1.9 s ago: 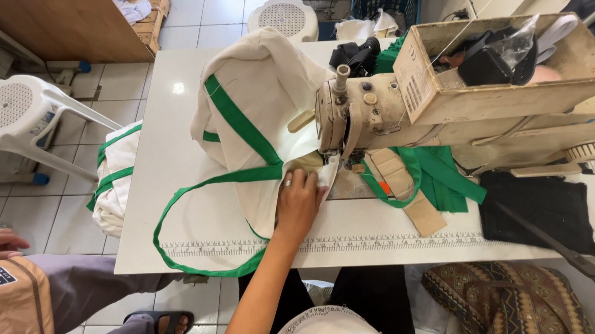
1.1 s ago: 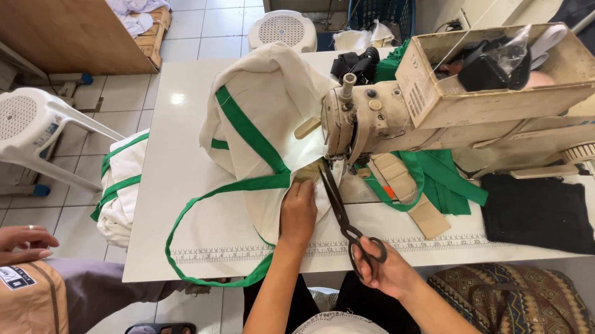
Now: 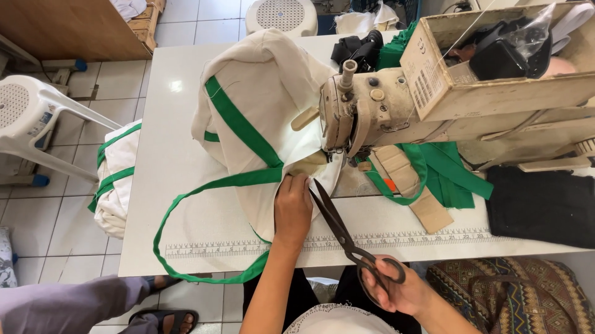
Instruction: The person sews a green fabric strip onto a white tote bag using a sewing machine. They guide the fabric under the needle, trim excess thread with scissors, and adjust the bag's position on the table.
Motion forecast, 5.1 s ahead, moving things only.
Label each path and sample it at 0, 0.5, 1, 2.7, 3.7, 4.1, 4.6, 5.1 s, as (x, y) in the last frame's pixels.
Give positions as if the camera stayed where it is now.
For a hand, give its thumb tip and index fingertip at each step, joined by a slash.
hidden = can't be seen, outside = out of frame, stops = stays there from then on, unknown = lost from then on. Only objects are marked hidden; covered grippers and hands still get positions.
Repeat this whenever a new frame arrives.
large black scissors: (350, 245) (348, 240) (343, 242) (497, 194) (512, 192) stops
left hand: (305, 180)/(306, 179) (303, 181)/(305, 178) (308, 186)/(309, 182) (311, 186)/(309, 197) (320, 196)/(313, 187) (319, 195)/(310, 185) (321, 197)/(316, 192) (312, 193)/(311, 196)
right hand: (376, 260)/(371, 282) (370, 260)/(362, 278) (364, 260)/(359, 276) (487, 211)/(484, 198) (321, 177)/(314, 176) (323, 187)/(317, 179) (319, 187)/(313, 181) (323, 184)/(326, 185)

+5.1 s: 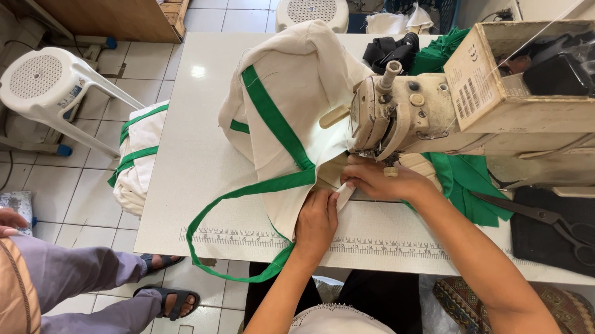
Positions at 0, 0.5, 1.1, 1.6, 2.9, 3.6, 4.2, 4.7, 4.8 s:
white tote bag with green handles: (291, 127) (290, 124) (289, 127) (290, 128) (289, 134) (289, 143) (287, 126) (289, 110) (289, 108)
left hand: (334, 194)/(332, 196) (329, 194)/(327, 194) (331, 202)/(324, 199) (333, 196)/(328, 205) (346, 223)/(344, 221) (363, 220)/(363, 186) (354, 202)/(350, 186) (351, 191)/(342, 180) (351, 189)/(341, 178)
right hand: (346, 185)/(348, 187) (341, 184)/(346, 189) (347, 183)/(350, 187) (344, 182)/(348, 185) (353, 207)/(345, 198) (363, 205)/(358, 205) (363, 188)/(354, 189) (363, 180)/(350, 179) (365, 179)/(351, 179)

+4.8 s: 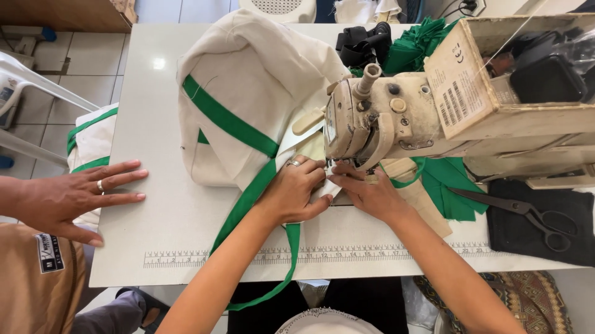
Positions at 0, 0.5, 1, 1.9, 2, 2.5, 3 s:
white tote bag with green handles: (258, 111) (256, 108) (257, 133) (252, 126) (252, 124) (250, 118) (248, 115)
large black scissors: (522, 207) (522, 207) (522, 207) (522, 207) (522, 207) (522, 207) (502, 202)
left hand: (331, 198)/(320, 186) (324, 226)/(314, 188) (329, 245)/(325, 235) (336, 232)/(330, 186) (335, 229)/(330, 184) (333, 217)/(328, 177) (329, 212)/(323, 178)
right hand: (345, 184)/(331, 184) (344, 182)/(332, 182) (340, 192)/(326, 184) (345, 189)/(334, 186) (346, 186)/(332, 184) (348, 177)/(326, 173) (519, 185)/(531, 176)

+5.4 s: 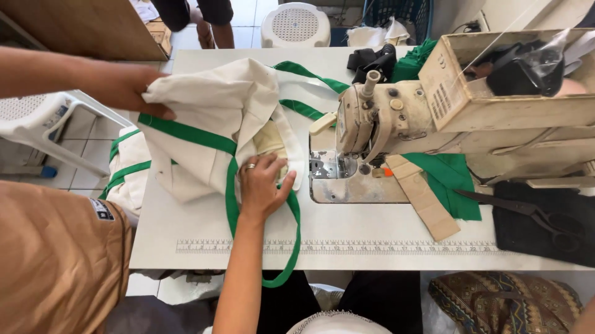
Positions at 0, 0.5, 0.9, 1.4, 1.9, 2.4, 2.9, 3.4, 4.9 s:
white tote bag with green handles: (221, 133) (209, 142) (208, 145) (206, 148) (207, 147) (206, 146) (203, 148) (200, 150) (203, 154)
large black scissors: (528, 210) (447, 204) (394, 200) (338, 196) (334, 195) (329, 196) (343, 207) (358, 217) (353, 216)
left hand: (295, 174)/(286, 162) (292, 163)/(294, 147) (293, 162)/(294, 161) (291, 157)/(292, 158) (293, 156)/(293, 157) (293, 158)/(293, 157) (276, 164)/(300, 156) (277, 168)/(288, 165) (151, 219)/(155, 215)

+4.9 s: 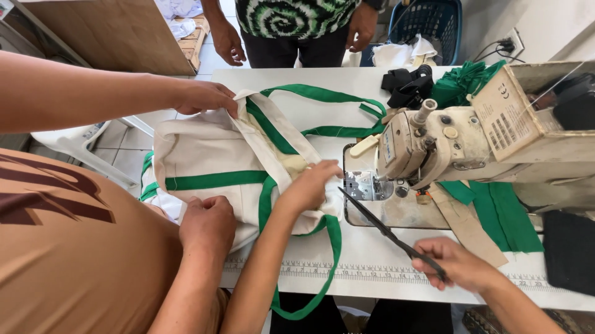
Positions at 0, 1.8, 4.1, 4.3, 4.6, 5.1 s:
white tote bag with green handles: (242, 169) (281, 132) stops
large black scissors: (391, 236) hidden (541, 223) stops
left hand: (191, 232)/(196, 228) (306, 121)/(305, 114) (340, 272)/(337, 276) (341, 273)/(339, 277) (342, 270)/(339, 273) (342, 267)/(339, 271)

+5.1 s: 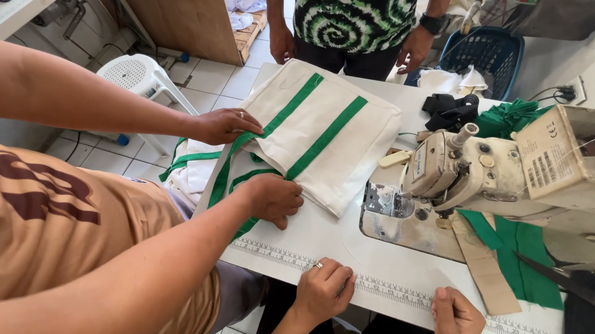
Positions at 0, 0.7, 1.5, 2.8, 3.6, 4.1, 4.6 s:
small thread snips: hidden hidden hidden hidden hidden (390, 261) (325, 194)
left hand: (353, 274)/(349, 277) (353, 270)/(347, 273) (354, 272)/(346, 273) (345, 220)/(354, 222) (336, 255)/(349, 259) (350, 277)/(346, 275) (346, 276)/(339, 281)
right hand: (440, 283)/(432, 308) (435, 283)/(432, 309) (432, 281)/(429, 306) (445, 229)/(452, 226) (500, 205)/(506, 221) (391, 263)/(384, 253) (327, 198)/(327, 195)

